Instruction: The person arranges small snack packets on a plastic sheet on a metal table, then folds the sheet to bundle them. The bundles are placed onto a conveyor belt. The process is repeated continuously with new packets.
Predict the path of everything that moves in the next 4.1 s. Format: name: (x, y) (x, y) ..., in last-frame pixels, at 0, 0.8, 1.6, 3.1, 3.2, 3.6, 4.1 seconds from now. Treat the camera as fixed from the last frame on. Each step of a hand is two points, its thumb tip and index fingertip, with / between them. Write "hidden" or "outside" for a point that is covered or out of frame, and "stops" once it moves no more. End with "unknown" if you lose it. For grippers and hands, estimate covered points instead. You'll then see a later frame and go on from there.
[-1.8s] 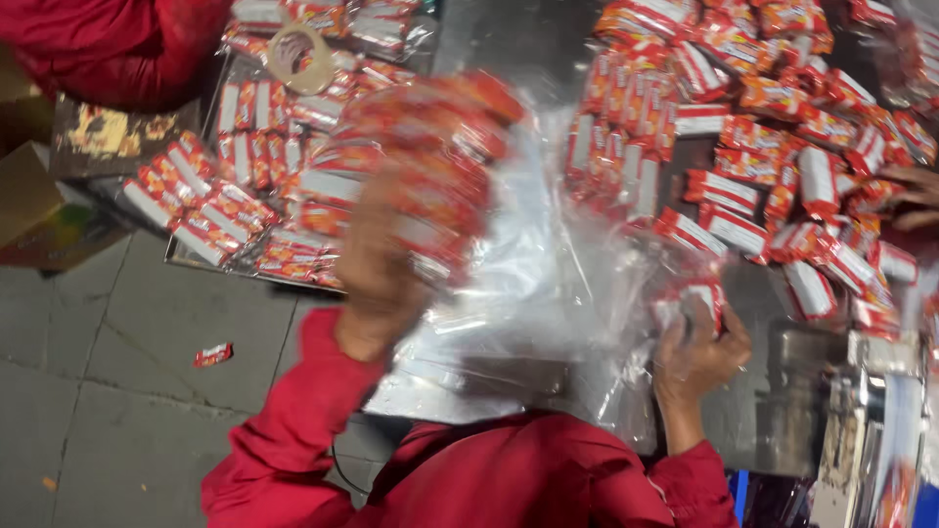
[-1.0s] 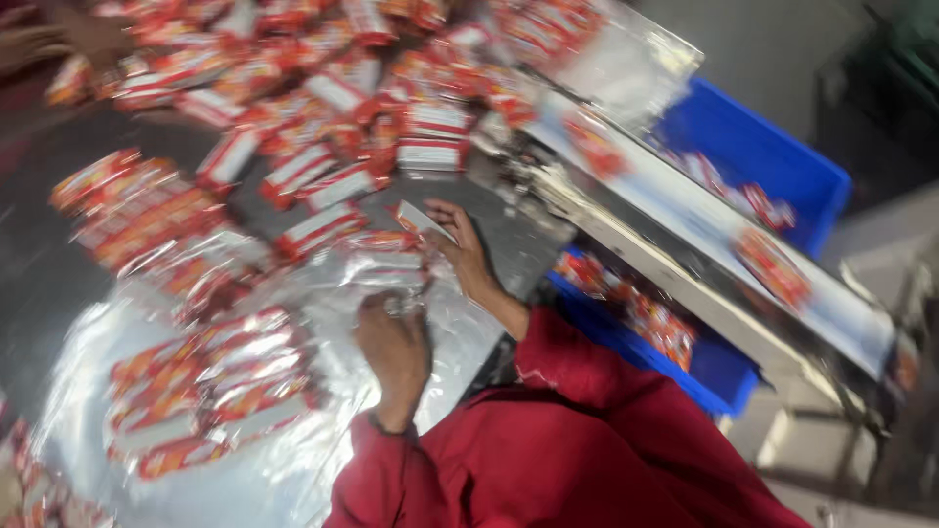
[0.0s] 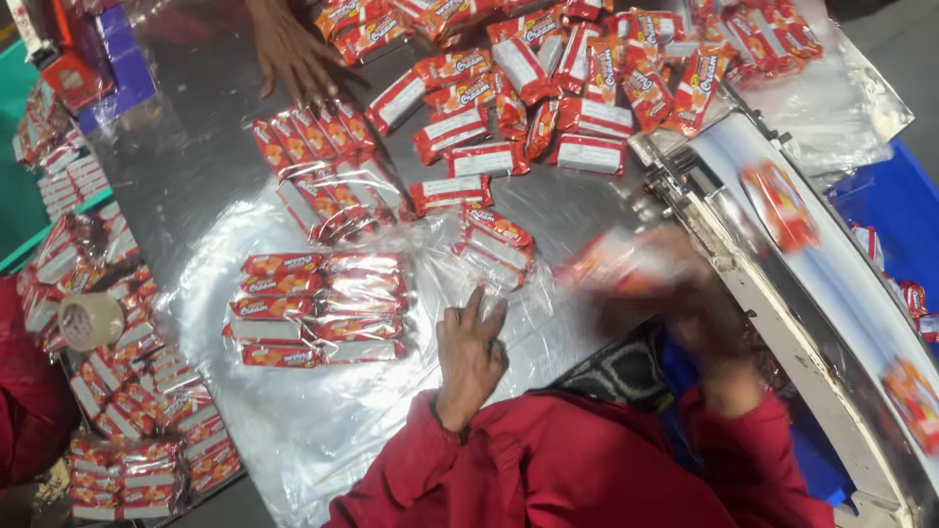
clear plastic bag for packets: (484, 264) (513, 279) (510, 248) (528, 237) (526, 230) (533, 232) (524, 227)
red snack packets: (613, 264) (524, 253) hidden hidden hidden hidden hidden
red snack packets: hidden hidden hidden (810, 301) (770, 226) (728, 161) (561, 280)
left hand: (489, 344)/(496, 301) (547, 391)/(583, 353) (524, 325)/(538, 294) (552, 298)/(567, 256) (547, 301)/(552, 277) (534, 332)/(552, 298) (538, 337)/(547, 272)
right hand: (642, 294)/(637, 252) (496, 320)/(496, 283) (692, 189)/(714, 154) (651, 255)/(669, 235) (719, 243)/(746, 207) (705, 206)/(750, 158) (554, 302)/(576, 272)

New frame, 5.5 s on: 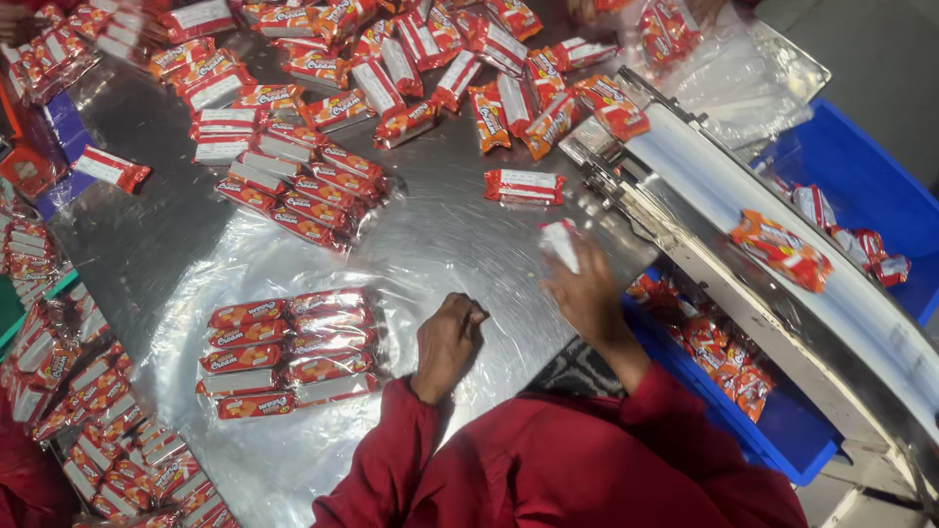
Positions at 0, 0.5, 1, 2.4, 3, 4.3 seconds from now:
clear plastic bag for packets: (484, 279) (446, 297) (426, 336) (452, 281) (496, 242) (437, 254)
red snack packets: (562, 246) (494, 194) (473, 136) (464, 282) (509, 235) hidden
left hand: (475, 316)/(468, 313) (440, 337)/(443, 334) (401, 378)/(396, 377) (490, 368)/(496, 316) (515, 315)/(514, 273) (499, 331)/(504, 275)
right hand: (550, 287)/(554, 254) (495, 207)/(495, 167) (475, 184)/(470, 127) (475, 312)/(484, 263) (702, 190)/(744, 158) (487, 277)/(465, 257)

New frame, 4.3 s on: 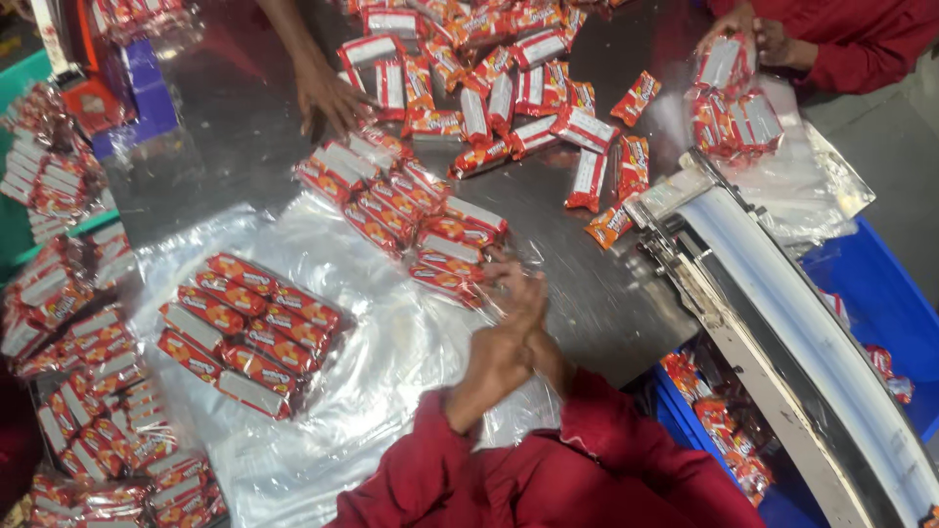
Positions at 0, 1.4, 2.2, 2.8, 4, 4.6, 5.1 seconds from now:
clear plastic bag for packets: (469, 264) (441, 227) (444, 222) (463, 245) (460, 221) (390, 174) (325, 117)
red snack packets: hidden (472, 179) (418, 118) (502, 261) (490, 227) hidden hidden
left hand: (517, 350)/(535, 296) (470, 312)/(460, 260) (481, 301)/(476, 273) (503, 328)/(509, 273) (489, 307)/(471, 257) (460, 271)/(455, 224) (438, 359)/(433, 342)
right hand: (512, 296)/(493, 273) (492, 208)/(482, 179) (434, 155)/(410, 95) (526, 283)/(523, 260) (521, 281)/(517, 255) (448, 226)/(461, 172) (539, 155)/(576, 107)

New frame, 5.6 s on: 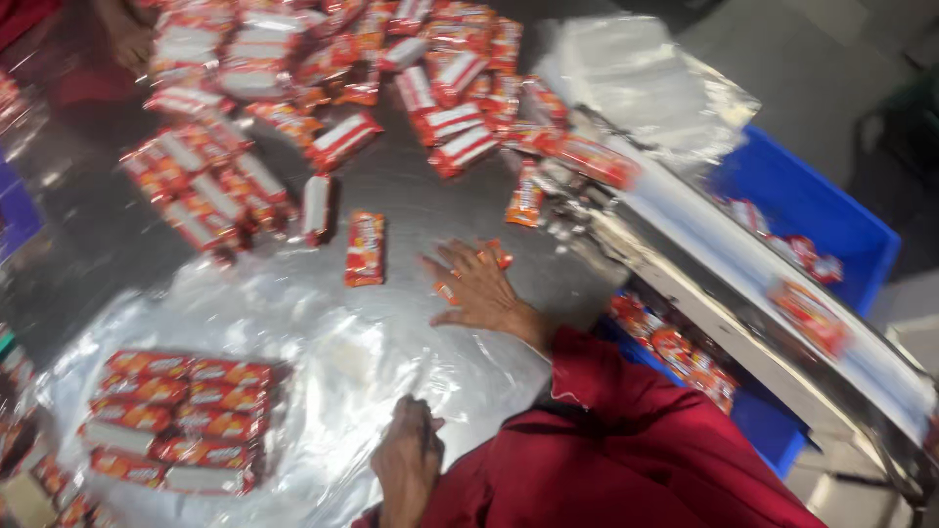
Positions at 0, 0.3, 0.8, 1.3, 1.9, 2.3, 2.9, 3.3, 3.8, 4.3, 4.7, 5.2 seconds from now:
clear plastic bag for packets: hidden hidden hidden hidden hidden hidden (346, 458) (369, 421) (426, 377) (465, 327) (511, 300) (523, 309)
orange-red snack packets: (472, 268) (492, 298) (772, 206) (659, 180) (511, 292) (495, 321) (387, 379) (390, 393) (436, 388) (478, 318) (544, 288) (544, 288)
orange-red snack packets: hidden hidden hidden hidden hidden hidden hidden hidden hidden (759, 297) (700, 236) (635, 231)
left hand: (432, 425)/(429, 418) (453, 424)/(449, 411) (497, 412)/(495, 400) (500, 405)/(498, 394) (530, 388)/(529, 379) (546, 367)/(546, 359) (389, 408)/(391, 398) (355, 425)/(360, 418) (421, 423)/(390, 377) (479, 385)/(479, 360) (514, 365)/(514, 330) (516, 361)/(526, 323)
right hand: (434, 321)/(424, 256) (498, 317)/(482, 280) (727, 241)/(760, 220) (633, 209)/(660, 155) (501, 337)/(496, 278) (480, 373)/(481, 299) (394, 418)/(388, 351) (392, 428)/(400, 343) (438, 412)/(423, 380) (475, 348)/(502, 290) (682, 259)/(702, 209) (622, 264)/(634, 219)

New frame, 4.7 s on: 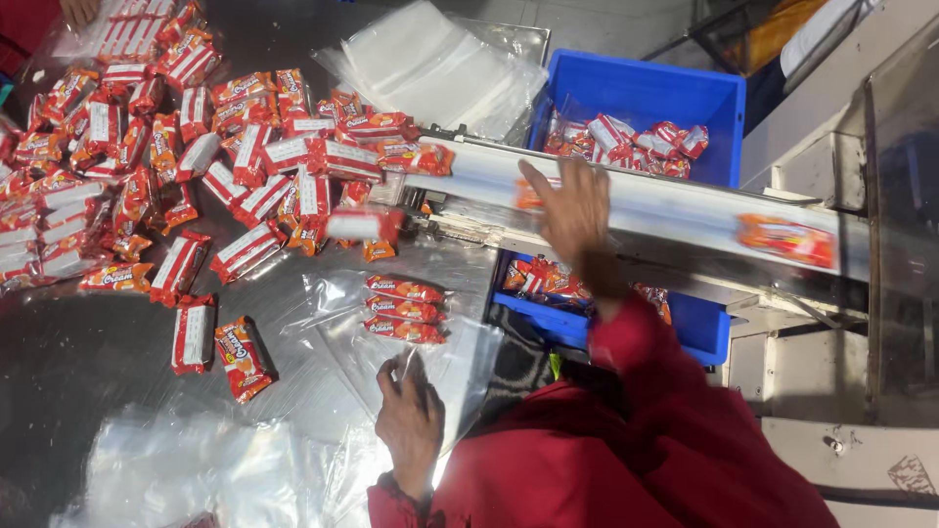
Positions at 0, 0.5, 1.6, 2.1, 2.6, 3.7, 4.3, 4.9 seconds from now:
clear plastic bag for packets: (396, 330) (407, 333) (324, 366) (326, 354) (328, 345) (310, 327) (315, 317) (292, 346)
orange-red snack packets: (537, 194) (473, 218) (306, 328) (306, 328) hidden hidden hidden hidden
orange-red snack packets: hidden hidden hidden (509, 165) (494, 164) (344, 316) (344, 316) hidden
orange-red snack packets: hidden hidden hidden hidden hidden (467, 211) (419, 296) (392, 348)
left hand: (424, 389)/(410, 357) (425, 384)/(418, 346) (394, 417)/(344, 364) (390, 399)/(355, 354) (385, 399)/(367, 356) (385, 382)/(367, 356) (381, 383)/(361, 355) (385, 384)/(350, 342)
right hand: (529, 223)/(517, 174) (477, 253)/(471, 205) (486, 328)/(478, 309) (505, 203)/(502, 162) (515, 213)/(517, 146) (478, 242)/(469, 215) (422, 317)/(410, 255) (397, 355)/(383, 325)

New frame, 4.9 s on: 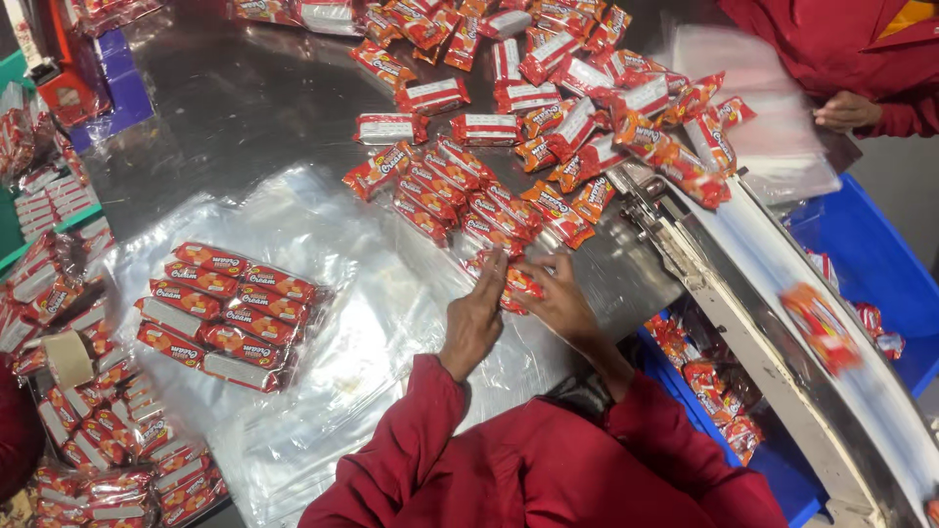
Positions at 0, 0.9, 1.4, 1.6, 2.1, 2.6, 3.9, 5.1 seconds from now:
clear plastic bag for packets: (469, 220) (294, 95) (294, 95) (294, 95) (294, 95) (294, 95) (294, 95) hidden
clear plastic bag for packets: hidden (473, 287) (492, 255) (530, 261) (527, 269) (516, 247) (544, 256) (557, 256)
orange-red snack packets: hidden (564, 257) (679, 257) (715, 170) (695, 163) (569, 267) (512, 275) (572, 250)
left hand: (495, 305)/(505, 252) (466, 330)/(448, 296) (483, 323)/(489, 317) (525, 330)/(514, 321) (507, 322)/(505, 323) (524, 294)/(526, 285) (514, 339)/(538, 286) (525, 320)/(536, 291)
right hand: (512, 291)/(521, 259) (566, 269)/(567, 240) (659, 281)/(676, 256) (690, 207)/(727, 164) (660, 205)/(714, 150) (543, 305)/(591, 253) (527, 311)/(531, 277) (665, 288)/(675, 256)

